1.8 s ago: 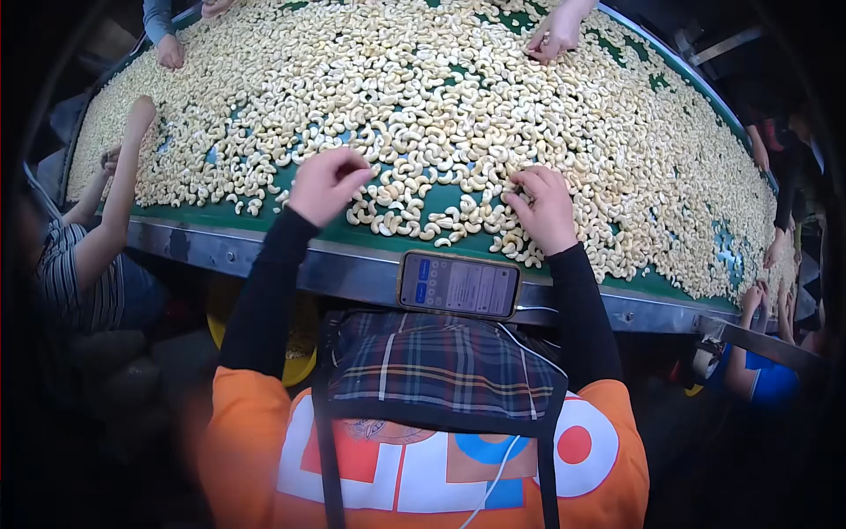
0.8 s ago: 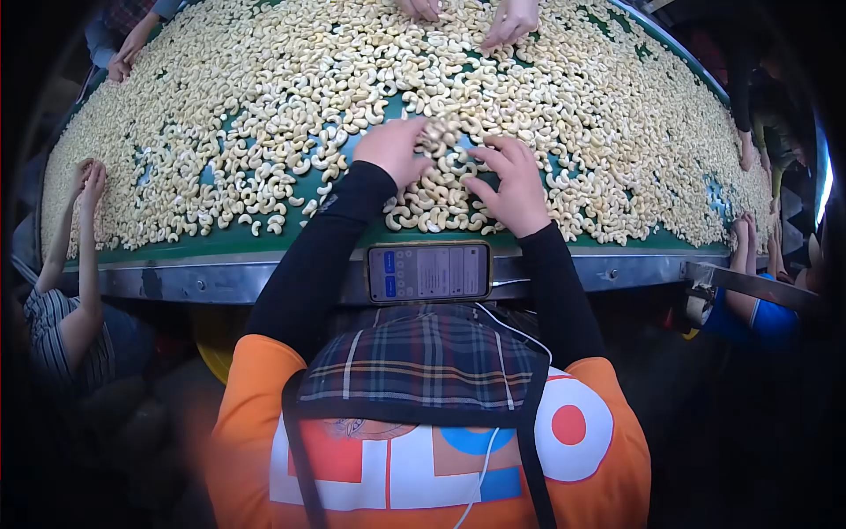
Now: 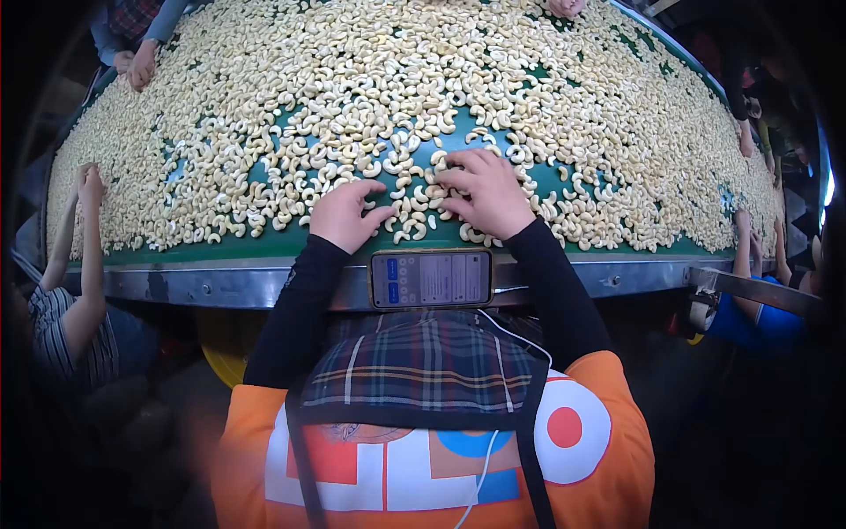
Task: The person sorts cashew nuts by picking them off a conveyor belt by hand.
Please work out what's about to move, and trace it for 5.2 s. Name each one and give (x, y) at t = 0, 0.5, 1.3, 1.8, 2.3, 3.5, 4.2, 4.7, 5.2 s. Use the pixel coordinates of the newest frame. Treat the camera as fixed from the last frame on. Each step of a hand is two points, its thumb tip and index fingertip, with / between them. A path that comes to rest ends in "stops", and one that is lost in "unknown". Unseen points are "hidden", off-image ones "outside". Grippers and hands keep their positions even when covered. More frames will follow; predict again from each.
handful of cashew nuts: hidden hidden hidden hidden hidden (159, 219) (132, 234) (120, 240) (111, 244)
left hand: (387, 207)/(379, 189) (387, 164)/(385, 157) (384, 166)/(374, 168) (249, 169)/(244, 152) (216, 227)/(215, 207) (161, 194)/(164, 203) (134, 214)/(136, 220) (120, 219)/(123, 224) (111, 226)/(114, 231)
right hand: (450, 192)/(453, 183) (449, 184)/(454, 176) (420, 176)/(429, 173) (340, 200)/(340, 181) (271, 205)/(268, 188) (290, 99)/(299, 92) (248, 82)/(264, 80) (193, 103)/(197, 116) (163, 173)/(167, 166)

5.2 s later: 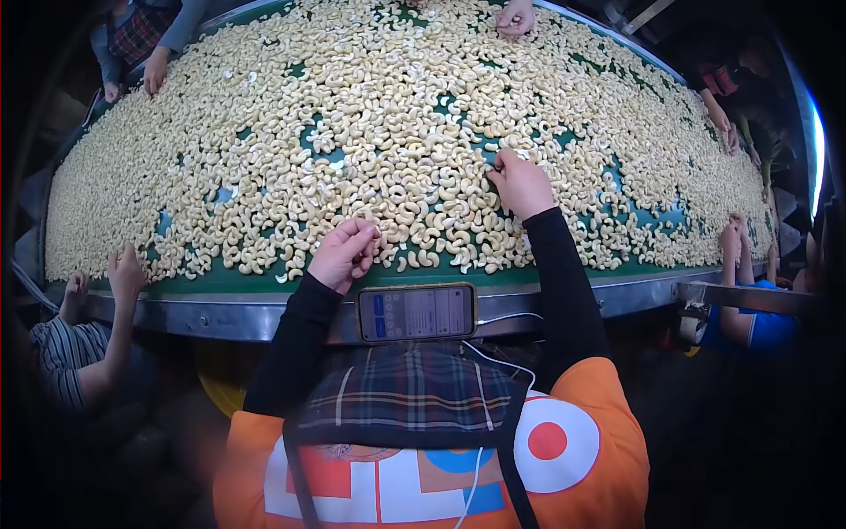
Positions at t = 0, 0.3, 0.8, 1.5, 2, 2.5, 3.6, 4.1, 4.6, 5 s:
handful of cashew nuts: (361, 257) (342, 249) (311, 237) (271, 222) (221, 248) (183, 270) (147, 263) (125, 267) (124, 253) (114, 257)
left hand: (368, 226)/(374, 235) (357, 210)/(364, 214) (392, 187)/(386, 183) (271, 191)/(284, 199) (195, 226)/(203, 221) (186, 251)/(197, 250) (150, 241)/(157, 246) (124, 247)/(129, 254) (118, 231)/(125, 236) (109, 243)/(113, 239)
right hand: (490, 175)/(495, 169) (466, 166)/(467, 164) (425, 192)/(434, 192) (353, 180)/(349, 197) (280, 246)/(273, 230) (240, 261)/(239, 248) (167, 214)/(168, 209) (170, 226)/(174, 221) (113, 237)/(116, 234) (149, 255)/(148, 241)

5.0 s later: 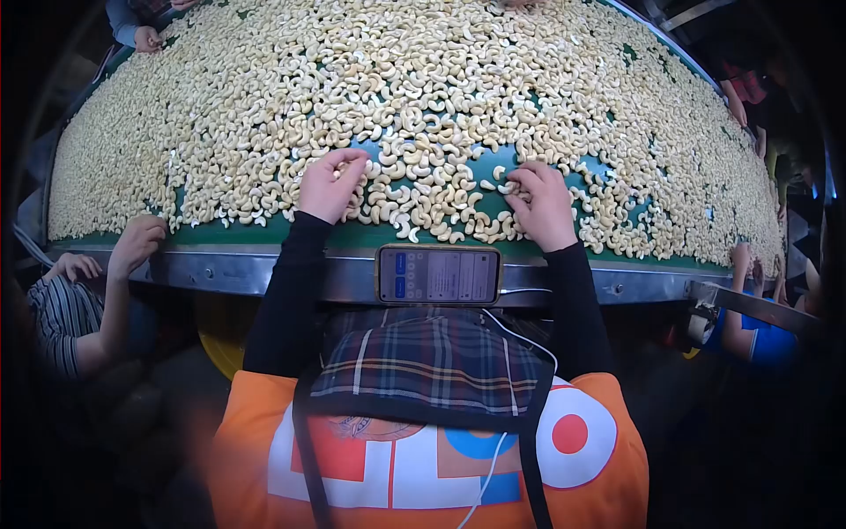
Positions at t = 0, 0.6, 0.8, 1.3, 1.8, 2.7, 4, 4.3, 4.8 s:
handful of cashew nuts: (419, 187) (340, 189) (316, 191) (252, 211) (220, 214) (176, 219) (133, 222) (127, 222) (116, 224)
small bunch of cashew nuts: hidden hidden hidden (383, 154) (356, 166) (313, 187) (216, 172) (195, 185) (166, 207)
left hand: (360, 160)/(364, 156) (387, 161)/(386, 167) (333, 170)/(339, 183) (254, 179)/(265, 190) (222, 187)/(230, 197) (177, 194)/(184, 201) (134, 200)/(138, 207) (127, 201)/(131, 208) (116, 204)/(119, 212)
right hand: (503, 202)/(508, 183) (427, 183)/(431, 176) (422, 195)/(426, 184) (384, 147)/(384, 152) (330, 130)/(333, 138) (298, 163)/(302, 164) (207, 169)/(212, 170) (224, 200)/(227, 196) (160, 205)/(165, 203)

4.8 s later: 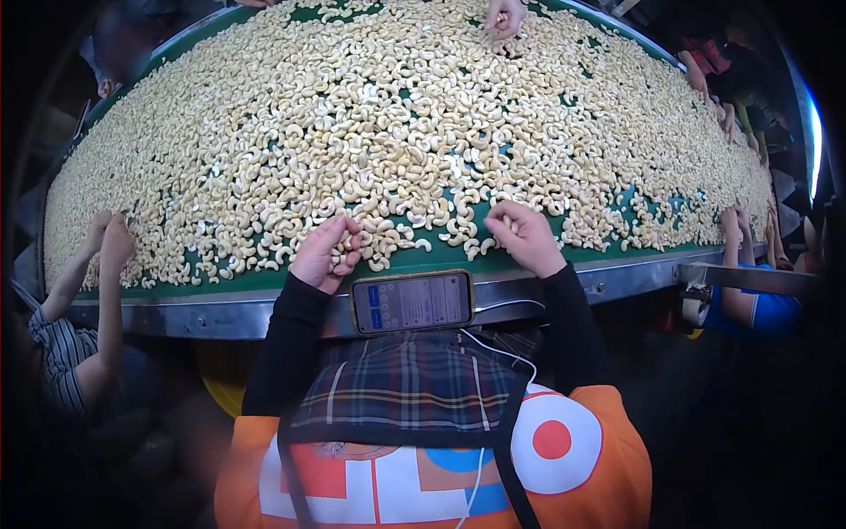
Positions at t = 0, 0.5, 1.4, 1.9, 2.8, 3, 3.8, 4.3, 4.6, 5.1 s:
handful of cashew nuts: (341, 251) (315, 239) hidden hidden hidden hidden hidden hidden hidden hidden
small bunch of cashew nuts: (510, 225) (460, 207) hidden hidden hidden hidden hidden hidden hidden hidden
handful of cashew nuts: hidden hidden hidden hidden hidden hidden hidden hidden (111, 237) (76, 305)
left hand: (339, 217)/(351, 230) (306, 206)/(330, 213) (134, 312)/(134, 307) (213, 223)/(209, 219) (204, 208)/(217, 214) (189, 199)/(199, 206) (158, 146)/(164, 148) (133, 197)/(134, 202) (116, 234)/(118, 236) (83, 310)/(85, 310)
right hand: (492, 223)/(493, 221) (459, 189)/(445, 189) (349, 200)/(351, 199) (329, 238)/(333, 234) (224, 207)/(227, 198) (202, 200)/(201, 186) (175, 237)/(174, 227) (171, 238)/(172, 228) (148, 185)/(151, 179) (165, 189)/(167, 183)

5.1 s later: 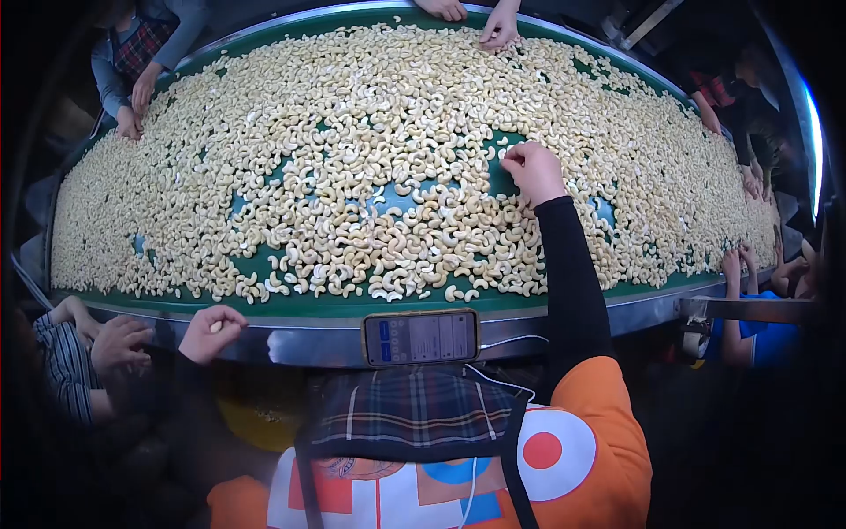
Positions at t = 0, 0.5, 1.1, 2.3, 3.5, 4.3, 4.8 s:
handful of cashew nuts: (217, 325) (373, 239) (266, 249) hidden (158, 284) (134, 289) hidden
small bunch of cashew nuts: hidden hidden hidden hidden hidden (209, 224) (181, 256)
left hand: (244, 335)/(243, 334) (364, 209)/(377, 223) (281, 242)/(283, 242) (225, 249)/(232, 258) (159, 264)/(164, 270) (135, 269)/(139, 275) (117, 264)/(122, 272)
right hand: (502, 180)/(506, 175) (402, 221)/(403, 217) (357, 201)/(360, 195) (277, 232)/(278, 219) (237, 203)/(247, 205) (200, 211)/(206, 215) (178, 242)/(182, 247)

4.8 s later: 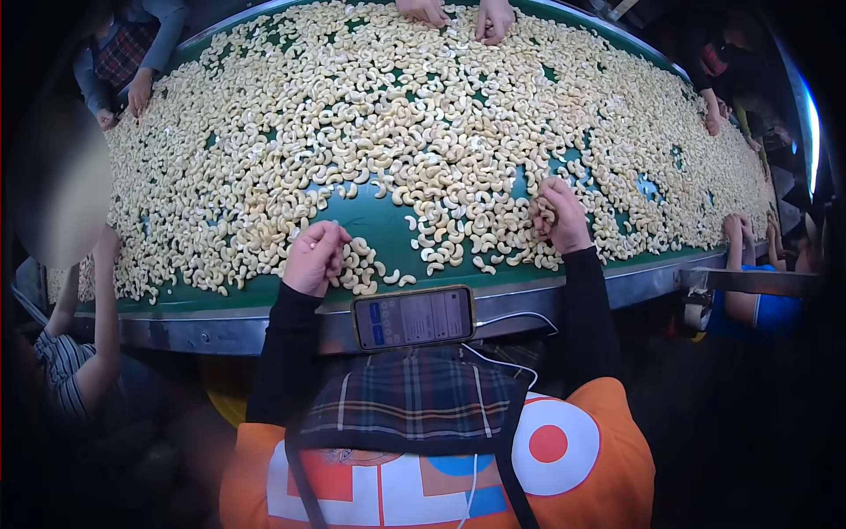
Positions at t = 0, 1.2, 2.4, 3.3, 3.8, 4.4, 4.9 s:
handful of cashew nuts: hidden hidden hidden (178, 243) (138, 281) (121, 282) (110, 283)
small bunch of cashew nuts: (545, 210) hidden hidden hidden hidden (163, 274) (151, 234)
left hand: (333, 227)/(342, 240) (257, 245)/(265, 252) (262, 260)/(256, 255) (181, 248)/(185, 249) (137, 258)/(141, 265) (147, 237)/(149, 234) (107, 266)/(112, 269)
right hand: (543, 193)/(539, 199) (345, 170)/(355, 170) (281, 235)/(287, 244) (218, 236)/(227, 238) (183, 230)/(190, 222) (157, 254)/(162, 263) (144, 232)/(152, 235)

